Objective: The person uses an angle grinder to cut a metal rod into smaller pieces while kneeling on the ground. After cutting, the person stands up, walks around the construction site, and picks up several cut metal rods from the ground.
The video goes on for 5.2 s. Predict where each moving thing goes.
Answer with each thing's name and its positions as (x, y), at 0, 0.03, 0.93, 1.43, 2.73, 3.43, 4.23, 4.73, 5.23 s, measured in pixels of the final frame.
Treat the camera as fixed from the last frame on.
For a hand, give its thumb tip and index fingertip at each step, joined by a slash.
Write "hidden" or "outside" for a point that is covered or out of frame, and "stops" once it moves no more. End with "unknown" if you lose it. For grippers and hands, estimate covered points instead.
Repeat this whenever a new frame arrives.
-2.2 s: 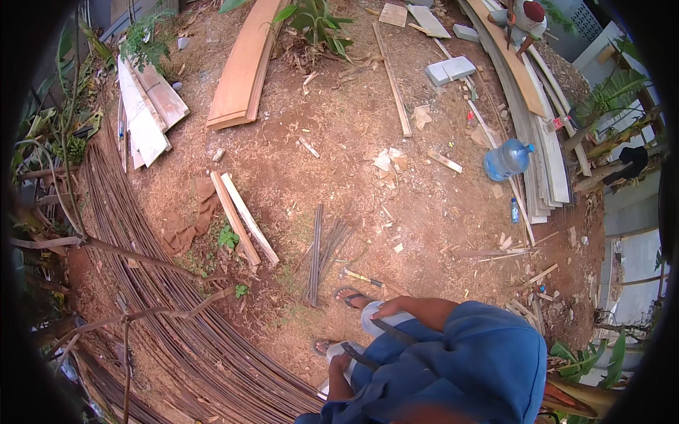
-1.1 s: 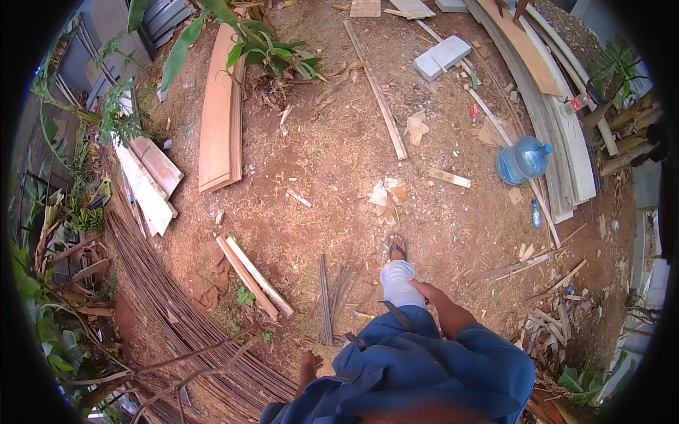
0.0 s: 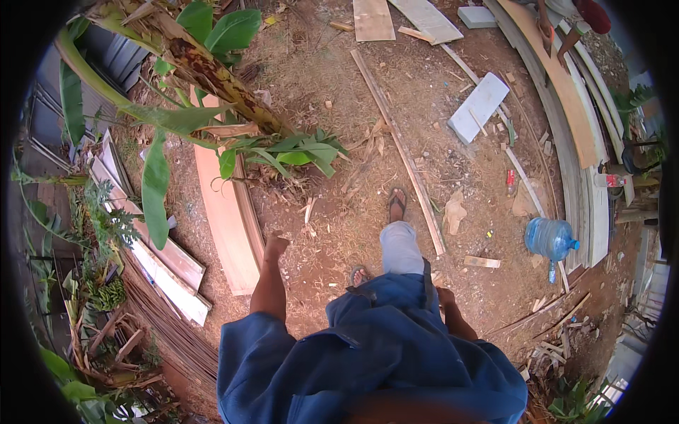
single ribbed rebar rod: hidden hidden hidden hidden hidden outside outside (320, 11) (323, 26)
left hand: (289, 246)/(290, 244) (292, 235)/(293, 233) (299, 100)/(302, 107) (277, 11)/(279, 14) (281, 7)/(283, 11) (289, 8)/(287, 11) stops
right hand: (434, 288)/(434, 291) (432, 283)/(432, 286) (393, 79)/(399, 84) (352, 22)/(355, 28) (291, 12)/(295, 14) (287, 2)/(288, 6) (294, 40)/(295, 46) (323, 38)/(326, 40) (318, 38)/(319, 41)

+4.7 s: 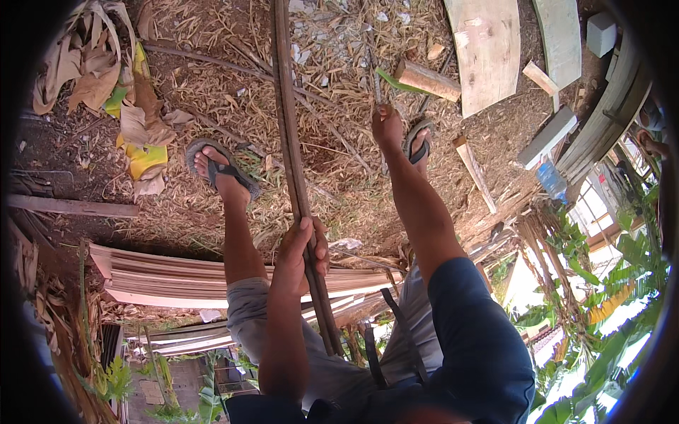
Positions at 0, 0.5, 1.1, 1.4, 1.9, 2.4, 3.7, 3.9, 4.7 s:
bundle of rusty metal rods: (297, 180) (309, 167) (339, 315) (331, 293) (366, 301) (367, 295) (264, 419) outside (375, 365)
single ribbed rebar rod: (376, 79) (370, 92) (392, 173) (410, 165) (347, 118) stops
left hand: (301, 220)/(318, 230) (314, 207)/(331, 219) (332, 266)/(346, 279) (329, 242)/(344, 254) (350, 240)/(357, 239) (351, 242)/(358, 244) (185, 389)/(193, 358) unknown
right hand: (376, 114)/(381, 111) (364, 120)/(366, 122) (410, 224)/(409, 222) (460, 250)/(448, 262) (390, 337)/(362, 341) (395, 335)/(370, 345) (299, 415)/(307, 415) (303, 414)/(307, 413) (376, 360)/(379, 366)

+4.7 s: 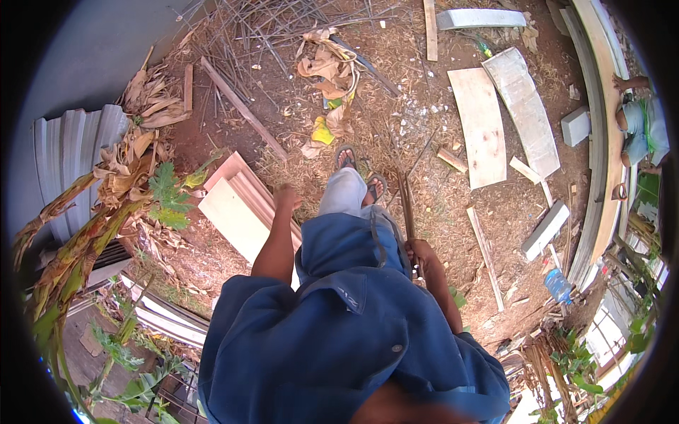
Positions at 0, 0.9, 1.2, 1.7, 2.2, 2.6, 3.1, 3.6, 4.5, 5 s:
bundle of rusty metal rods: (408, 220) (371, 129) (372, 113) (368, 108) (369, 117) (360, 125) (354, 144) (351, 167) (346, 198) (343, 232)
thin rusty metal rod: hidden (355, 30) (355, 30) (346, 35) (349, 34) (350, 42) (337, 135) (343, 156) (277, 65) (260, 38)
left hand: (293, 182)/(294, 186) (280, 106)/(282, 111) (267, 125)/(268, 131) (302, 48)/(301, 44) (298, 51)/(298, 49) (322, 56)/(314, 67) (326, 140)/(322, 151) (336, 166)/(334, 175) (248, 77)/(247, 86) (194, 65)/(185, 62)
right hand: (405, 241)/(406, 244) (371, 153)/(372, 156) (377, 128)/(383, 128) (364, 121)/(368, 122) (358, 133)/(359, 137) (346, 139)/(343, 145) (340, 150)/(337, 151) (337, 178)/(332, 177) (332, 211)/(328, 214) (331, 242)/(328, 245)

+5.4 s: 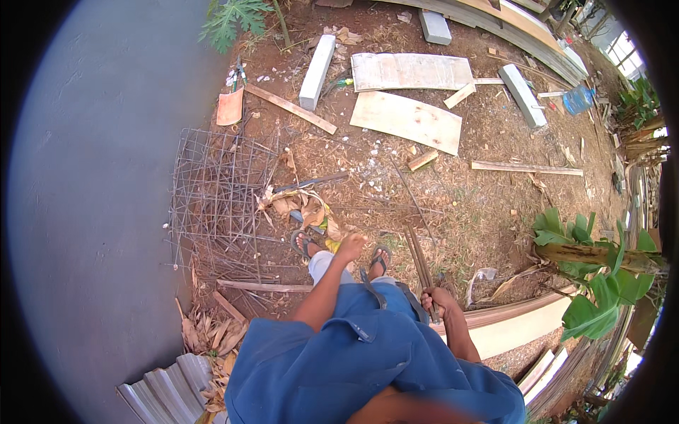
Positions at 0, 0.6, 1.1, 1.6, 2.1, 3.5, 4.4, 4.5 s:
bundle of rusty metal rods: (422, 273) (454, 254) (509, 203) (573, 190) (609, 193) (622, 210) (586, 201) (587, 202)
left hand: (363, 238)/(360, 242) (439, 204)/(447, 215) (487, 165)/(495, 175) (561, 184)/(562, 191) (601, 193)/(601, 198) (623, 212)/(623, 213) (584, 209)/(583, 206) (585, 210)/(583, 207)
right hand: (423, 290)/(424, 292) (466, 310)/(464, 317) (537, 238)/(530, 248) (588, 192)/(586, 195) (618, 192)/(616, 191) (632, 218)/(627, 219) (597, 233)/(595, 239) (597, 235)/(595, 240)

